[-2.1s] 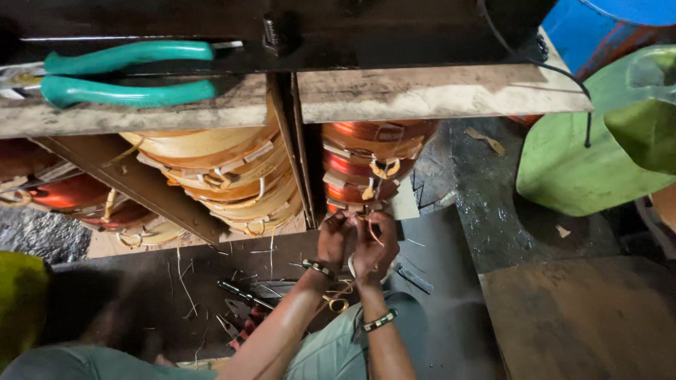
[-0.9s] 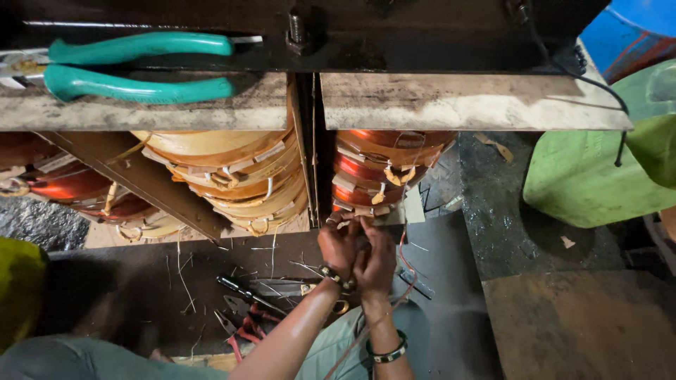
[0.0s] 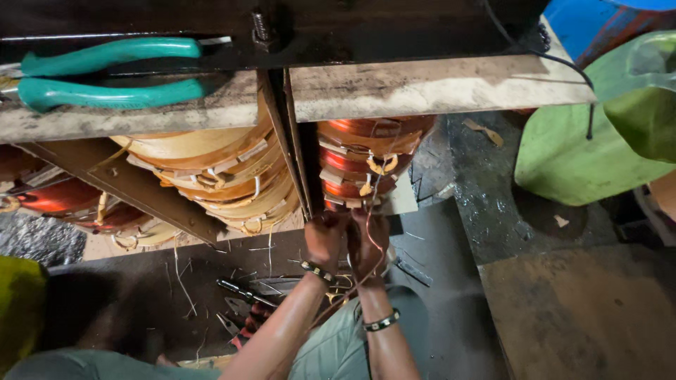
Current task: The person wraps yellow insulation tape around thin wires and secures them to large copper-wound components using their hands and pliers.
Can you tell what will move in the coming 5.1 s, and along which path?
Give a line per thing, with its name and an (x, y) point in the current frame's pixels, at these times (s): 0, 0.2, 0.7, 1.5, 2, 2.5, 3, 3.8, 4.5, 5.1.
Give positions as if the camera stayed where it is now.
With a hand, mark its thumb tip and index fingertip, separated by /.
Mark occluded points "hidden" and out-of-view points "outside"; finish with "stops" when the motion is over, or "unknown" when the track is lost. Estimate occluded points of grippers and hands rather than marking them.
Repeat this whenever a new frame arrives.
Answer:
long thin copper wire: (378, 259) (384, 254) (371, 262) (401, 255) (366, 250) (357, 246) (356, 259) (408, 226) (457, 188) (463, 192)
red and black cutting pliers: (237, 336) (237, 336) (237, 336) (237, 336) (237, 336) (237, 336) (237, 336) (213, 351) (229, 342) (234, 331)
left hand: (345, 219)/(344, 215) (336, 219)/(339, 210) (351, 219)/(352, 212) (345, 213)/(348, 209) (345, 217)/(345, 211) (344, 213)/(342, 212) (351, 217)/(346, 215) (264, 323)/(271, 318) (236, 337)/(245, 330) (239, 328)/(247, 323)
right hand: (351, 229)/(355, 214) (353, 225)/(355, 213) (356, 222)/(361, 215) (348, 221)/(351, 207) (356, 217)/(364, 202) (359, 227)/(367, 210) (362, 212)/(357, 214) (347, 209)/(365, 205) (331, 194)/(339, 191) (356, 174)/(366, 169)

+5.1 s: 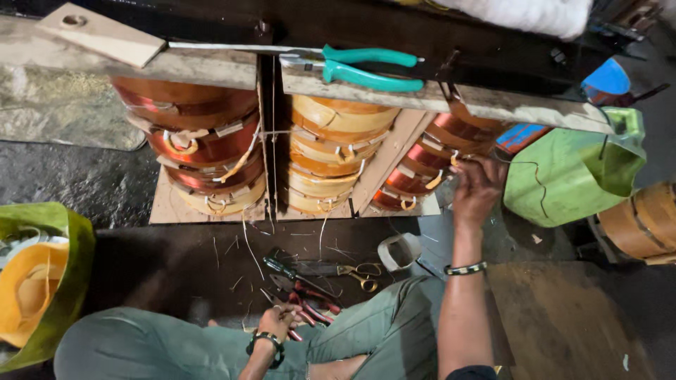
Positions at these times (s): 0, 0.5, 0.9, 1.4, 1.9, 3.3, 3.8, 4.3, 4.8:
dark red-handled pliers: (303, 290) (303, 290) (303, 290) (303, 290) (303, 290) (302, 296) (299, 304) (331, 301) (331, 301)
small white plastic container: (399, 252) (399, 252) (399, 252) (399, 252) (399, 252) (399, 252) (399, 252) (397, 257) (452, 240)
brown insulating divider board: (382, 160) (382, 160) (388, 130) (396, 115) (385, 174) stops
brown insulating divider board: (400, 158) (400, 158) (406, 127) (421, 123) (407, 178) stops
left hand: (294, 312)/(300, 309) (386, 187)/(369, 176) (381, 161)/(374, 165) (382, 151)/(375, 158) (250, 173)/(238, 173) (243, 270)/(250, 256) (251, 301)/(247, 299) (265, 300)/(262, 296) (259, 299)/(259, 297)
right hand: (457, 167)/(460, 165) (415, 194)/(425, 178) (391, 185)/(395, 171) (399, 180)/(390, 173) (287, 220)/(292, 210) (304, 295)/(314, 284) (306, 318)/(308, 287) (396, 257)/(391, 247) (386, 264)/(388, 257)

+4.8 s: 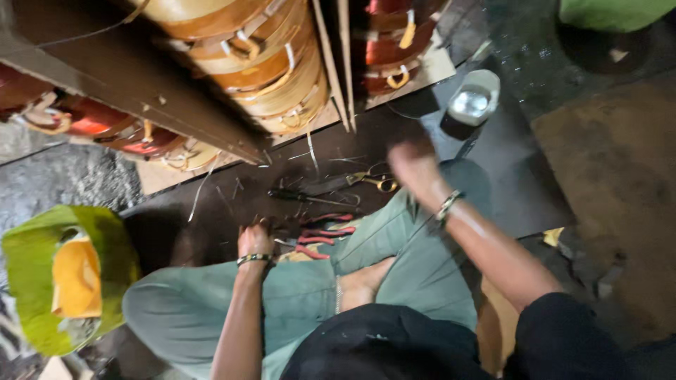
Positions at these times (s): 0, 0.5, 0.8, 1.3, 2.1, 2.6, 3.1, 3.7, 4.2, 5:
dark red-handled pliers: (322, 220) (322, 220) (314, 226) (323, 221) (338, 214) (456, 143) (428, 101) (421, 95) (389, 112) (400, 114)
brown insulating divider board: (331, 63) (331, 63) (331, 63) (336, 49) (330, 48) (271, 23) (259, 92) hidden hidden hidden
brown insulating divider board: (345, 63) (345, 63) (345, 63) (345, 63) (360, 54) (301, 2) (278, 49) (267, 63) (233, 81) (248, 103)
left hand: (270, 227)/(271, 223) (261, 223)/(257, 221) (282, 215)/(281, 210) (380, 64)/(318, 28) (349, 73)/(329, 39) (350, 95)/(338, 98) (355, 109)/(353, 115) (352, 114)/(349, 118) (342, 135)/(343, 143) (347, 146)/(348, 151)
right hand: (394, 157)/(396, 148) (308, 253)/(307, 235) (303, 254)/(308, 235) (291, 243)/(288, 231) (286, 228)/(281, 228) (438, 156)/(444, 165) (410, 129)/(399, 117) (402, 131)/(392, 121) (372, 140)/(373, 140) (381, 141)/(376, 150)

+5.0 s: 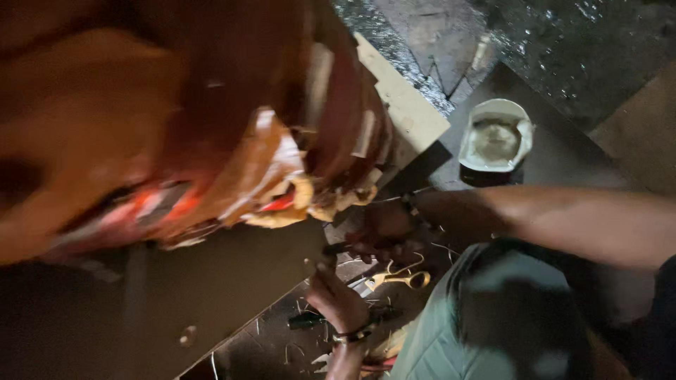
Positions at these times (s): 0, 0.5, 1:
dark red-handled pliers: (346, 246) (335, 245) (339, 234)
brown insulating divider board: (180, 301) (173, 269) (183, 227)
left hand: (317, 268)/(325, 264) (309, 260)/(319, 262) (331, 243)/(336, 252)
right hand: (354, 244)/(357, 249) (344, 265)/(342, 221) (366, 234)/(349, 214)

